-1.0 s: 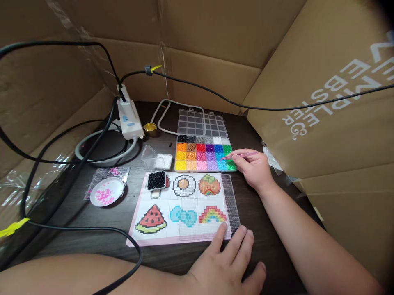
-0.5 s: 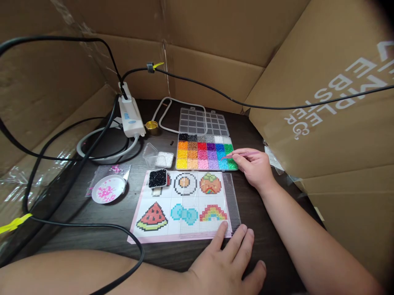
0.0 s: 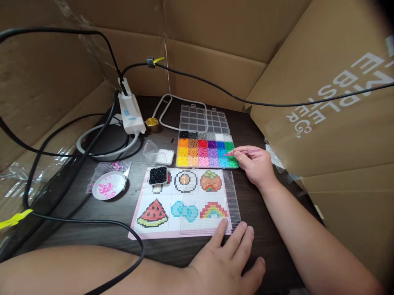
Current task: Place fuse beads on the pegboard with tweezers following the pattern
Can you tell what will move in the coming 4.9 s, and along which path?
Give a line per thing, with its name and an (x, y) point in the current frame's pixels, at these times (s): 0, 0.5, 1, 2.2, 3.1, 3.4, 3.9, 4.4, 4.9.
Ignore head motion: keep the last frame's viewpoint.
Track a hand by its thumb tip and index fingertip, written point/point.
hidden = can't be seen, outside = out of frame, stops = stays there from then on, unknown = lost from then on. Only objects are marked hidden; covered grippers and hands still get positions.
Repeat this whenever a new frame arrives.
pink tweezers: (238, 152) (238, 152) (239, 152) (237, 162) (230, 175) (230, 176) (230, 173) (230, 173) (229, 177)
left hand: (258, 282)/(264, 260) (258, 282)/(265, 260) (257, 281)/(265, 261) (258, 282)/(264, 260) (259, 293)/(265, 262) outside/(263, 262) outside/(264, 261) outside/(265, 262) unknown
right hand: (233, 152)/(229, 154) (235, 151)/(230, 153) (234, 152)/(229, 154) (233, 162)/(228, 163) (222, 183)/(217, 183) (222, 184)/(218, 183) (228, 176)/(223, 174) (226, 177)/(222, 176) (222, 183)/(218, 182)

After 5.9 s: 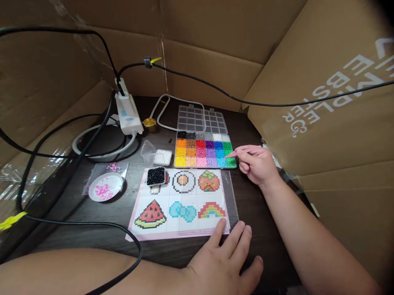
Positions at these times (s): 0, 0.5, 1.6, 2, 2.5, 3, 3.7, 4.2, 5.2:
pink tweezers: (243, 152) (243, 149) (238, 149) (238, 150) (239, 150) (236, 166) (228, 175) (228, 175) (239, 162)
left hand: (256, 280)/(262, 258) (256, 279)/(262, 259) (258, 277)/(262, 258) (257, 278)/(262, 259) (256, 277)/(262, 259) (256, 283)/(261, 259) outside/(262, 260) outside/(261, 260) outside/(263, 261)
right hand: (236, 150)/(234, 153) (237, 146)/(235, 149) (232, 148)/(228, 151) (231, 149)/(228, 152) (231, 149)/(228, 151) (228, 170)/(223, 171) (220, 182)/(215, 180) (221, 182)/(216, 180) (237, 164)/(231, 162)

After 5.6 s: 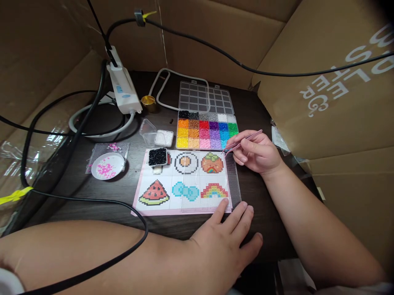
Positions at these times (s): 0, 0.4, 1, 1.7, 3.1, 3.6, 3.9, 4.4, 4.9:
pink tweezers: (244, 141) (244, 140) (242, 140) (242, 140) (232, 156) (232, 156) (233, 156) (250, 130) (252, 129)
left hand: (245, 266)/(260, 236) (246, 268)/(261, 237) (243, 273)/(261, 236) (246, 268)/(261, 237) (251, 266)/(260, 236) (250, 266)/(260, 236) (250, 265)/(260, 237) (251, 260)/(260, 235) (254, 250)/(260, 235)
right hand: (242, 142)/(236, 141) (243, 140)/(236, 140) (240, 142)/(233, 142) (240, 140)/(234, 142) (224, 163)/(218, 164) (224, 164)/(218, 164) (224, 163)/(218, 163) (247, 130)/(242, 131) (243, 129)/(236, 131)

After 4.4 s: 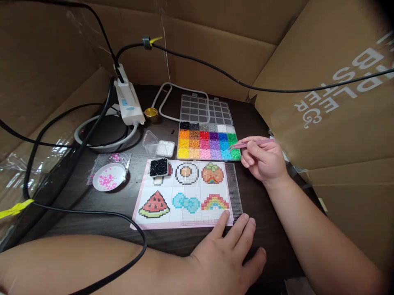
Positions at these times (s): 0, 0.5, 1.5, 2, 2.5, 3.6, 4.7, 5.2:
pink tweezers: (250, 143) (252, 142) (231, 164) (238, 154) (260, 140) (253, 144) (253, 145) (248, 150)
left hand: (257, 281)/(265, 252) (259, 269)/(265, 252) (258, 272)/(265, 252) (259, 273)/(265, 251) (260, 275)/(266, 251) (259, 274)/(265, 252) (260, 280)/(266, 252) (259, 284)/(265, 253)
right hand: (247, 144)/(242, 144) (243, 142)/(236, 144) (222, 169)/(218, 171) (230, 155)/(225, 157) (253, 135)/(249, 141) (245, 142)/(243, 149) (244, 142)/(242, 149) (240, 149)/(234, 156)

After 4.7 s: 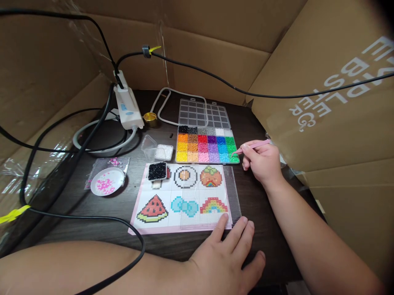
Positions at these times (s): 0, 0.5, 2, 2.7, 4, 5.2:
pink tweezers: (250, 147) (245, 153) (230, 166) (237, 160) (251, 148) (251, 148)
left hand: (259, 282)/(264, 254) (258, 286)/(264, 255) (255, 291)/(264, 257) (257, 290)/(264, 256) (258, 289)/(263, 254) (255, 294)/(264, 254)
right hand: (241, 144)/(240, 151) (237, 151)/(232, 158) (220, 171)/(218, 178) (229, 163)/(225, 168) (244, 148)/(240, 153) (244, 148)/(240, 153)

